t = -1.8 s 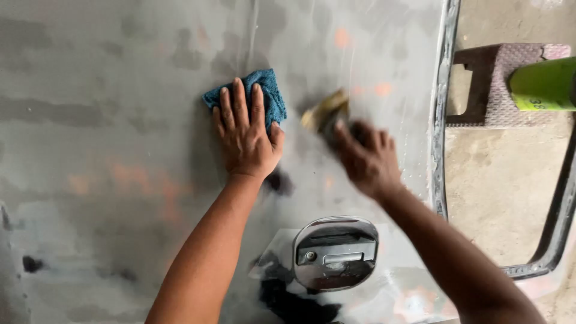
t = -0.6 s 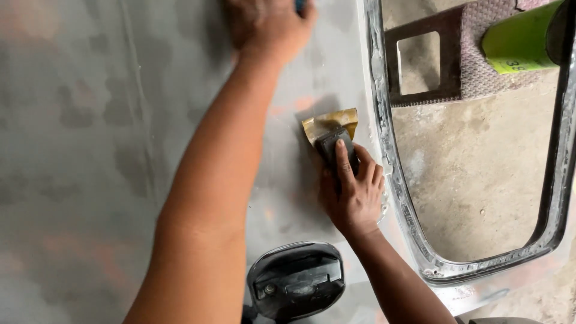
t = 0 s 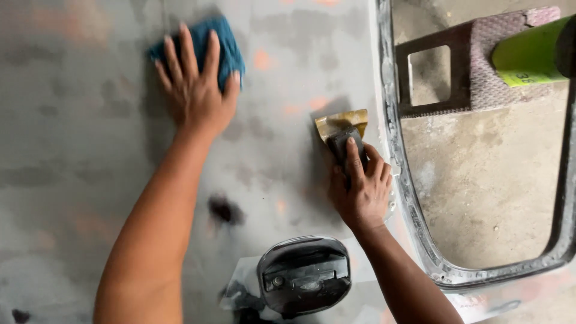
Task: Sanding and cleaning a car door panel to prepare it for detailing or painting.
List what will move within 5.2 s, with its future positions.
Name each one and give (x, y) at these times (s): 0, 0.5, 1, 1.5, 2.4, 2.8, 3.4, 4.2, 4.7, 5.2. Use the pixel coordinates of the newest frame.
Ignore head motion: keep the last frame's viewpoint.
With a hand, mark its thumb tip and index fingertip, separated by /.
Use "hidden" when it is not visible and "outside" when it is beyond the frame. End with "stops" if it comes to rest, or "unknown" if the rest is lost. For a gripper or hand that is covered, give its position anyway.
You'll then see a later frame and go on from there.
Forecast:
blue cloth: (200, 56) (287, 177) (341, 131) (165, 162) (151, 137) (150, 137) (149, 135) (147, 135) (146, 139) (146, 141)
sanding block with yellow sandpaper: (346, 141) (370, 136) (392, 189) (293, 116) (247, 27) (239, 139) (264, 185) (254, 179) (210, 76) (278, 37)
left hand: (238, 73)/(217, 35) (296, 203)/(302, 167) (348, 168)/(358, 131) (201, 179)/(172, 147) (188, 161)/(164, 120) (187, 160)/(159, 119) (186, 160)/(160, 120) (185, 160)/(159, 120) (182, 165)/(156, 124) (181, 164)/(158, 127)
right hand: (336, 170)/(350, 139) (356, 166)/(377, 134) (377, 215)/(399, 190) (305, 149)/(299, 112) (260, 81)/(249, 31) (260, 167)/(241, 137) (282, 206)/(264, 180) (272, 200)/(257, 175) (232, 119)/(213, 83) (279, 65)/(275, 23)

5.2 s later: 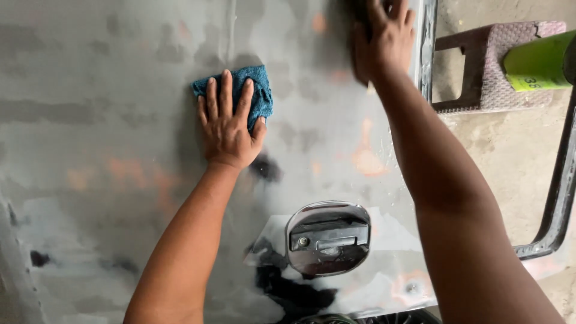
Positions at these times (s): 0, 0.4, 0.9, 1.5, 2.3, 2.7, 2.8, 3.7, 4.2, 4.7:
blue cloth: (237, 93) (240, 89) (241, 84) (310, 38) (361, 68) (384, 113) (386, 145) (325, 236) (393, 219) (449, 205)
sanding block with yellow sandpaper: (364, 11) (379, 146) (391, 45) (386, 201) (418, 224) (421, 226) (423, 227) (415, 266) (419, 265) (427, 286)
left hand: (262, 119)/(250, 80) (265, 117)/(252, 78) (265, 115)/(253, 78) (334, 70)/(327, 27) (371, 103)/(382, 69) (392, 142)/(394, 114) (391, 175)/(396, 150) (324, 261)/(340, 240) (385, 243)/(401, 226) (438, 222)/(454, 209)
right hand: (357, 38)/outside (371, 172)/(384, 144) (394, 27)/outside (374, 224)/(392, 204) (405, 244)/(429, 227) (408, 245)/(431, 228) (408, 246)/(432, 230) (401, 282)/(425, 270) (407, 284)/(426, 270) (417, 298)/(432, 289)

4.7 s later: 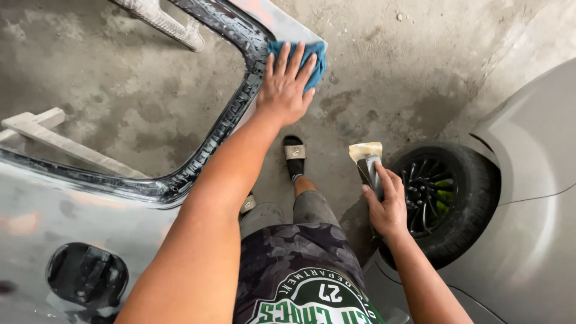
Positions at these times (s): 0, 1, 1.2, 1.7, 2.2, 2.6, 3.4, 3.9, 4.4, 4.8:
blue cloth: (298, 62) (195, 173) (202, 159) (218, 160) (224, 151) (211, 163) (198, 177) (199, 171) stops
sanding block with yellow sandpaper: (369, 166) (229, 164) (241, 143) (269, 76) (294, 44) (261, 115) (297, 76) (251, 150) (285, 68) (266, 101)
left hand: (311, 91)/(312, 56) (210, 196)/(206, 165) (217, 180)/(211, 147) (222, 176)/(216, 142) (228, 168)/(220, 133) (210, 185)/(209, 153) (199, 190)/(199, 158) stops
right hand: (364, 189)/(376, 164) (230, 190)/(230, 163) (242, 168)/(243, 141) (265, 110)/(270, 77) (286, 70)/(296, 38) (266, 141)/(267, 112) (291, 102)/(300, 73) (254, 172)/(256, 143) (277, 97)/(286, 67) (263, 129)/(269, 101)

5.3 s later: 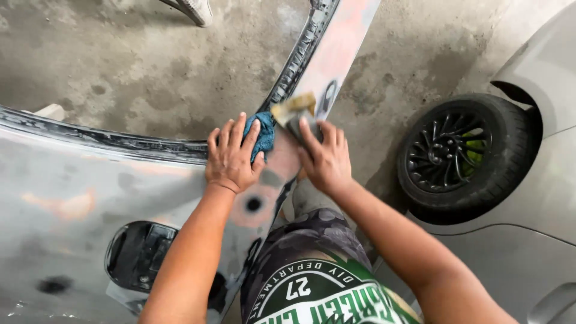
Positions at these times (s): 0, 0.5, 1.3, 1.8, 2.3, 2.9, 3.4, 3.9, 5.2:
blue cloth: (256, 135) (257, 136) (256, 136) (276, 124) (277, 131) (274, 117) (273, 120) (270, 120) (273, 115)
sanding block with yellow sandpaper: (299, 118) (345, 5) (335, 18) outside (301, 112) (302, 58) outside (308, 64) (313, 94)
left hand: (261, 155)/(256, 121) (261, 154)/(256, 122) (259, 154)/(253, 120) (283, 139)/(273, 103) (281, 142)/(271, 106) (280, 140)/(269, 105) (275, 138)/(266, 103) (277, 140)/(266, 104) (279, 135)/(269, 98)
right hand: (303, 141)/(304, 110) (340, 26)/outside (334, 54)/(341, 16) (318, 33)/outside (303, 135)/(303, 104) (303, 98)/(308, 61) (322, 8)/outside (308, 94)/(316, 58) (312, 123)/(318, 88)

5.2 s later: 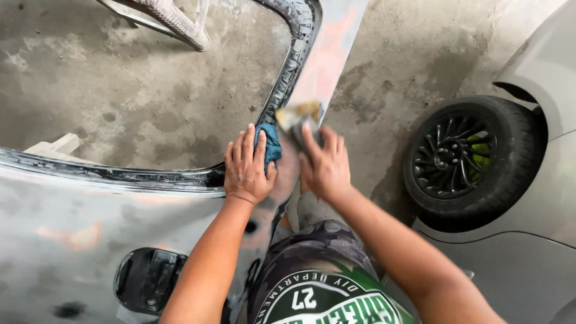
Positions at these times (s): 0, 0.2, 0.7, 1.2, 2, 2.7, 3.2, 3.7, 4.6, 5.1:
sanding block with yellow sandpaper: (302, 125) (308, 87) (300, 97) (335, 13) (333, 12) (318, 21) (305, 62) (283, 131) (296, 84) (311, 72)
right hand: (304, 152)/(306, 119) (310, 114)/(314, 80) (304, 128)/(307, 94) (329, 21)/outside (327, 31)/outside (309, 48)/(320, 9) (304, 89)/(308, 55) (290, 155)/(287, 124) (302, 115)/(303, 82) (313, 107)/(317, 71)

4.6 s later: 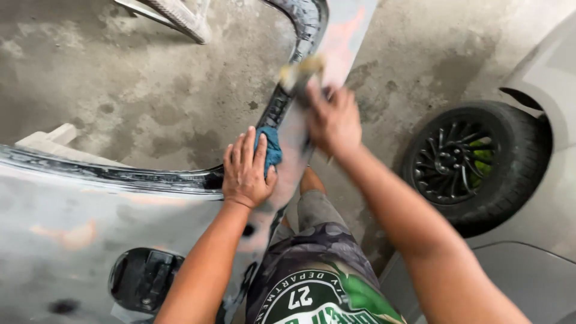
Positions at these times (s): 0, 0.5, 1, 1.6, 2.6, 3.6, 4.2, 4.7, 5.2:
blue cloth: (265, 148) (268, 145) (277, 133) (283, 112) (281, 113) (280, 111) (278, 114) (277, 117) (271, 115)
sanding block with yellow sandpaper: (305, 81) (322, 69) (353, 2) (312, 2) (310, 60) (320, 28) (303, 90) (300, 69) outside
left hand: (274, 167)/(264, 133) (276, 167)/(265, 132) (281, 148)/(268, 113) (288, 128)/(275, 94) (287, 129)/(273, 94) (287, 128)/(273, 92) (286, 131)/(272, 95) stops
right hand: (310, 113)/(314, 80) (322, 105)/(328, 69) outside (311, 42)/outside (311, 93)/(316, 55) (322, 60)/(326, 22) (308, 117)/(309, 83) (305, 102)/(306, 64) (313, 21)/outside

